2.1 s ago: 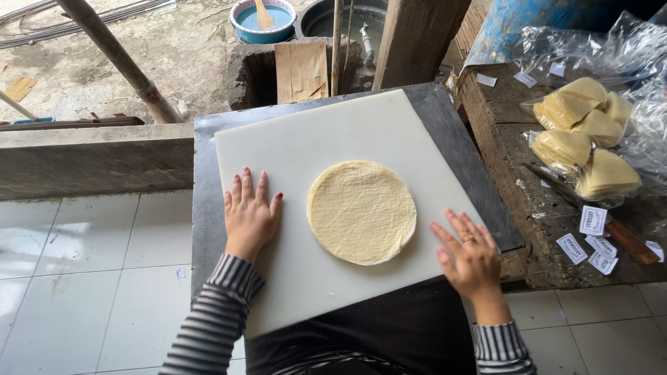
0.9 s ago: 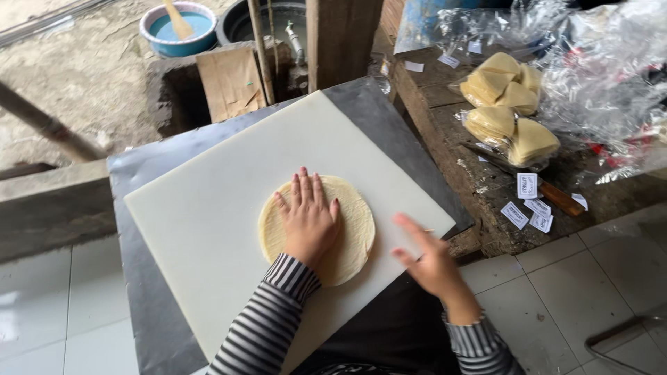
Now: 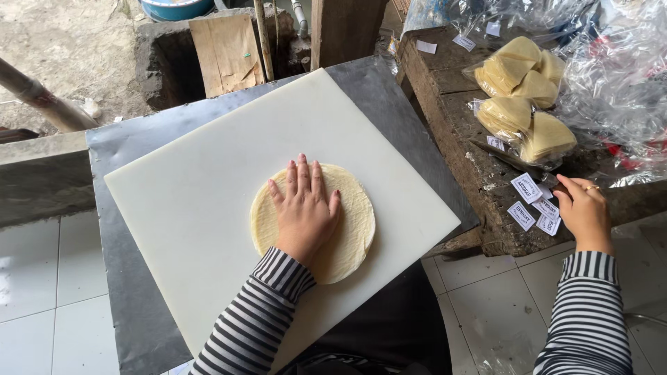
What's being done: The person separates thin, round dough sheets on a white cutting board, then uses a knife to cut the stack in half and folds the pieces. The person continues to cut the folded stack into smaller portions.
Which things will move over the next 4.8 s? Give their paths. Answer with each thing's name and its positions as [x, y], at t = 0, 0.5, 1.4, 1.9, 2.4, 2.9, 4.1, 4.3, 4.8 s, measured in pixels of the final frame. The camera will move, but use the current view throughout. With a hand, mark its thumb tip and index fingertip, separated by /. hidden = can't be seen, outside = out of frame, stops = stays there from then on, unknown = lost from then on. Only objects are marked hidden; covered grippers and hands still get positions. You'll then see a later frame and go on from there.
knife with wooden handle: [532, 172] [631, 224] [448, 221] [471, 230] [485, 233] [468, 233] [361, 236] [312, 237] [306, 237]
left hand: [335, 192]/[311, 162] [330, 191]/[307, 160] [330, 244]/[308, 204] [361, 218]/[322, 176] [331, 251]/[304, 204] [342, 224]/[318, 198] [287, 201]/[276, 179] [257, 169]/[253, 159] [249, 174]/[258, 169]
right hand: [556, 191]/[561, 177] [616, 261]/[623, 253] [443, 259]/[440, 241] [455, 259]/[450, 245] [468, 262]/[467, 247] [457, 265]/[457, 248] [381, 278]/[391, 242] [342, 279]/[346, 241] [349, 284]/[333, 244]

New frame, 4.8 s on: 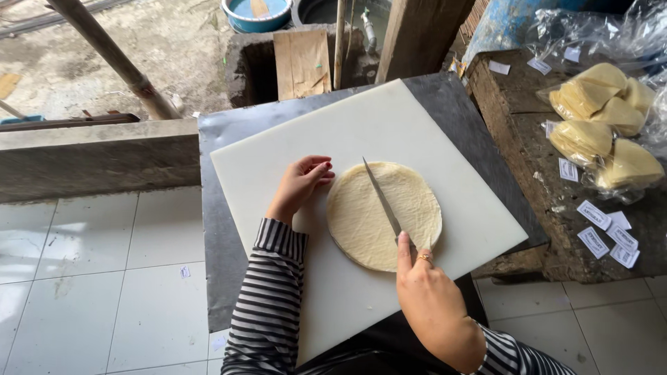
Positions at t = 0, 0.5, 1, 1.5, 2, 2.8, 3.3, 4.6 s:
left hand: [326, 163]/[332, 160] [323, 156]/[329, 153] [321, 154]/[327, 151] [321, 155]/[326, 153] [368, 180]/[367, 166] [368, 179]/[366, 163] [369, 183]/[361, 159] [372, 191]/[361, 163]
right hand: [420, 270]/[407, 231] [419, 263]/[408, 224] [409, 269]/[398, 230] [415, 265]/[407, 226] [415, 263]/[406, 223] [410, 261]/[402, 222] [412, 258]/[401, 221] [409, 254]/[397, 220]

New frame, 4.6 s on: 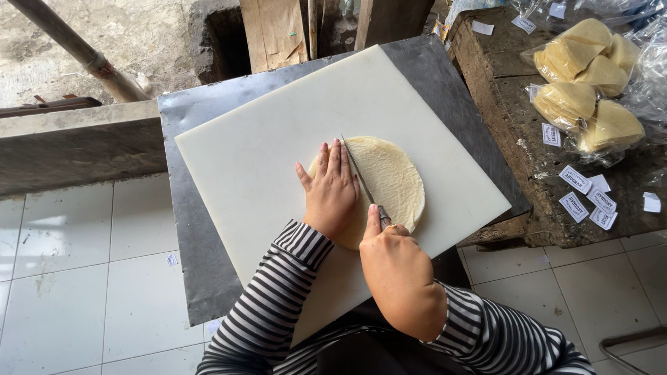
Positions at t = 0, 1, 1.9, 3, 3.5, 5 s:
knife with wooden handle: [370, 197] [370, 199] [368, 200] [369, 198] [371, 205] [374, 147]
left hand: [353, 175]/[340, 147] [351, 174]/[340, 147] [347, 171]/[349, 144] [336, 157]/[351, 146] [334, 156]/[351, 146] [346, 155]/[336, 131]
right hand: [391, 239]/[378, 205] [392, 239]/[381, 205] [389, 241]/[372, 208] [392, 239]/[379, 206] [398, 252]/[381, 218] [408, 176]/[408, 154]

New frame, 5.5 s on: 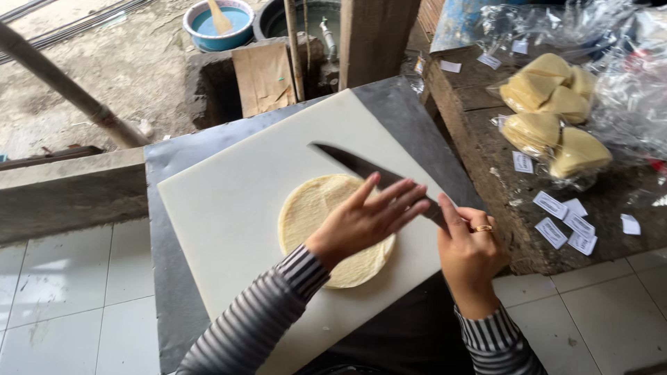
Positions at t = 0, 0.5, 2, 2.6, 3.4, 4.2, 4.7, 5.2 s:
knife with wooden handle: [401, 187] [526, 229] [387, 169] [351, 231] [344, 237] [338, 237] [342, 243] [345, 246]
left hand: [389, 210]/[413, 190] [443, 163]/[478, 131] [307, 177]/[303, 150] [322, 198]/[323, 178] [322, 197]/[321, 172] [325, 195]/[336, 191] [320, 192]/[335, 187] [324, 191]/[336, 183]
right hand: [454, 213]/[444, 196] [528, 266]/[549, 247] [376, 211]/[373, 203] [364, 276]/[370, 236] [355, 285]/[362, 244] [346, 282]/[357, 240] [349, 289]/[360, 247] [350, 291]/[361, 250]

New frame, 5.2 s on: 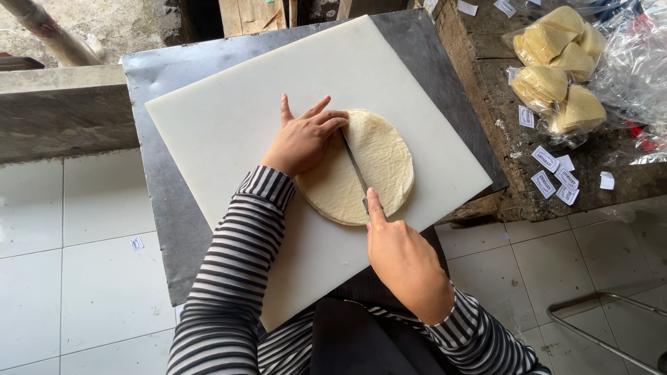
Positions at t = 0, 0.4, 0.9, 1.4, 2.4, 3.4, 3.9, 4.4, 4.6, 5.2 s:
knife with wooden handle: [363, 183] [362, 183] [367, 192] [367, 195] [367, 198] [368, 200] [367, 201] stops
left hand: [332, 129]/[344, 123] [329, 131]/[343, 120] [329, 128]/[343, 120] [331, 129]/[344, 121] [329, 129]/[340, 122] [306, 97]/[321, 78] [352, 116]/[334, 91] [351, 114]/[333, 89] stops
right hand: [368, 227]/[377, 188] [369, 228]/[377, 190] [376, 239]/[386, 198] [376, 244]/[385, 203] [379, 256]/[389, 213] [378, 258]/[386, 213] [379, 259]/[386, 216] [374, 256]/[382, 216] [375, 260]/[383, 218] [369, 257]/[378, 219]

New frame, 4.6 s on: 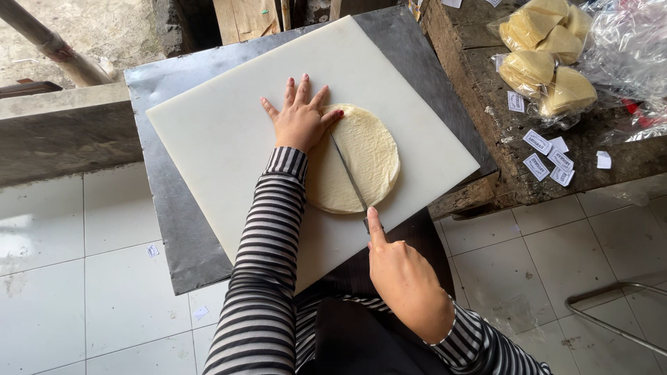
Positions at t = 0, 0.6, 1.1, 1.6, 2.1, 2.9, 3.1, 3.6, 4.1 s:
knife with wooden handle: [360, 195] [358, 194] [358, 202] [357, 209] [369, 235] [455, 152] [407, 88] [377, 78] [375, 81]
left hand: [342, 110]/[325, 88] [341, 108]/[324, 84] [342, 110]/[324, 86] [340, 109]/[322, 85] [341, 107]/[323, 83] [316, 128]/[298, 116] [324, 139]/[302, 122] [315, 135]/[304, 119] [314, 146]/[314, 130]
right hand: [371, 247]/[378, 207] [366, 245]/[373, 209] [366, 254]/[374, 215] [366, 261]/[375, 222] [379, 295]/[387, 249] [479, 195]/[492, 170] [427, 117]/[436, 98] [400, 107]/[410, 87] [396, 108]/[407, 84]

